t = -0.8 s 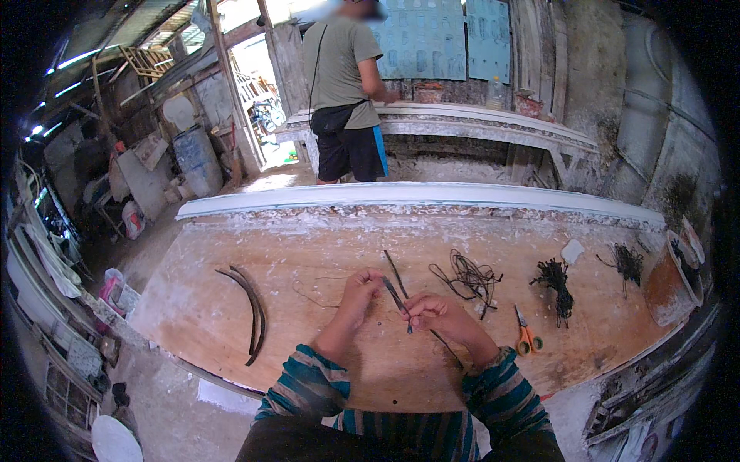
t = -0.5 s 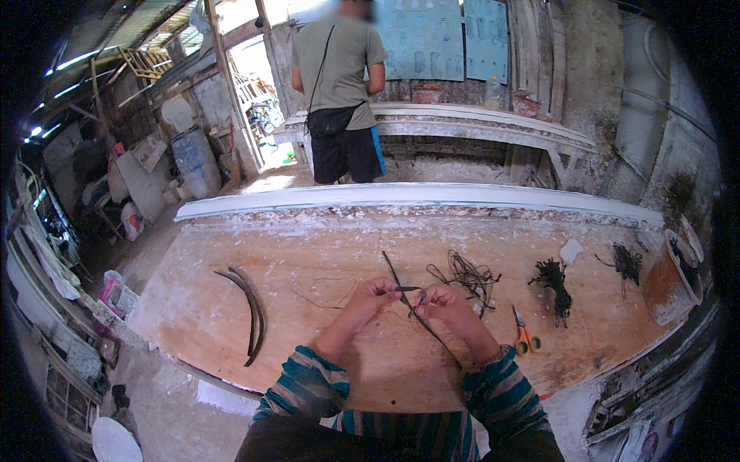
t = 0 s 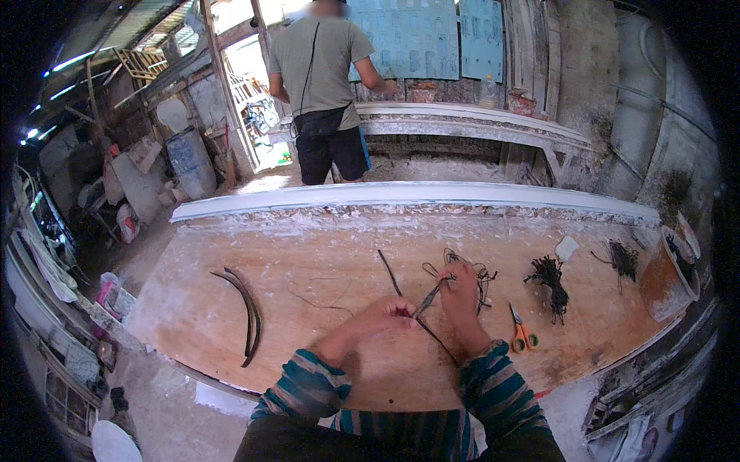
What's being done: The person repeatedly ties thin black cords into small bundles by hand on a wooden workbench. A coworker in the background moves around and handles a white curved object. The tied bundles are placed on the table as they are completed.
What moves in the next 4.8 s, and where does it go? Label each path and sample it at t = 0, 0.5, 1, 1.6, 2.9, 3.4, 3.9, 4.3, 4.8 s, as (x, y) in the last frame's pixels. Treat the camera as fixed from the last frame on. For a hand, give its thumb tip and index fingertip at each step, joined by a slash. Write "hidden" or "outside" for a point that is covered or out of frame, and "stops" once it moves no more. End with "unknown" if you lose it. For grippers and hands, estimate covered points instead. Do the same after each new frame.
thin black cord: (428, 299) (394, 287) (396, 298) (427, 303) (409, 286) (431, 299) (392, 285) (386, 304) (417, 297)
left hand: (414, 324)/(412, 323) (377, 276)/(375, 279) (384, 285)/(383, 283) (413, 324)/(415, 320) (399, 300)/(396, 299) (431, 327)/(415, 323) (375, 274)/(370, 278) (379, 281)/(377, 282) (407, 309)/(406, 307)
right hand: (446, 276)/(448, 271) (418, 298)/(416, 293) (410, 315)/(408, 311) (437, 285)/(440, 283) (419, 298)/(423, 297) (436, 278)/(433, 267) (412, 299)/(410, 293) (395, 326)/(390, 321) (427, 289)/(430, 287)

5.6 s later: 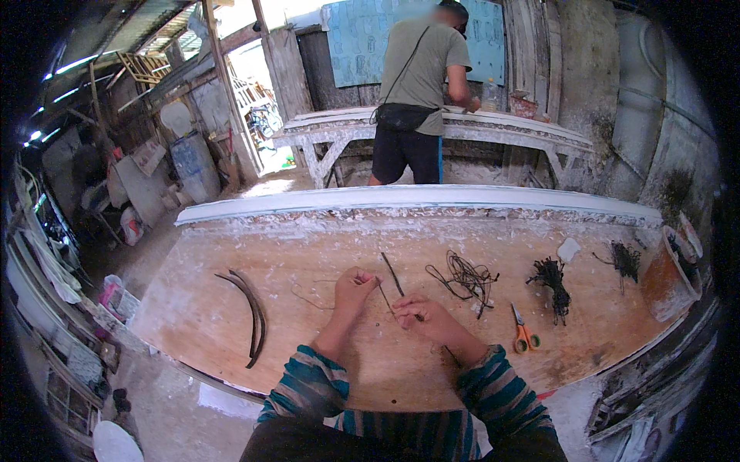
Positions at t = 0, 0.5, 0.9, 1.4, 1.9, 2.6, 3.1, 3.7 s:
thin black cord: (387, 303) (392, 310) (393, 310) (404, 294) (430, 303) (391, 296) (388, 308) (401, 299)
left hand: (376, 278)/(374, 281) (386, 287)/(384, 290) (390, 291)/(389, 291) (402, 300)/(401, 297) (426, 330)/(423, 328) (378, 278)/(373, 282) (384, 286)/(384, 287) (399, 296)/(397, 295)
right hand: (402, 321)/(400, 317) (398, 332)/(399, 328) (398, 335)/(399, 330) (414, 304)/(416, 301) (440, 286)/(440, 283) (408, 310)/(405, 306) (396, 337)/(392, 330) (410, 310)/(413, 307)

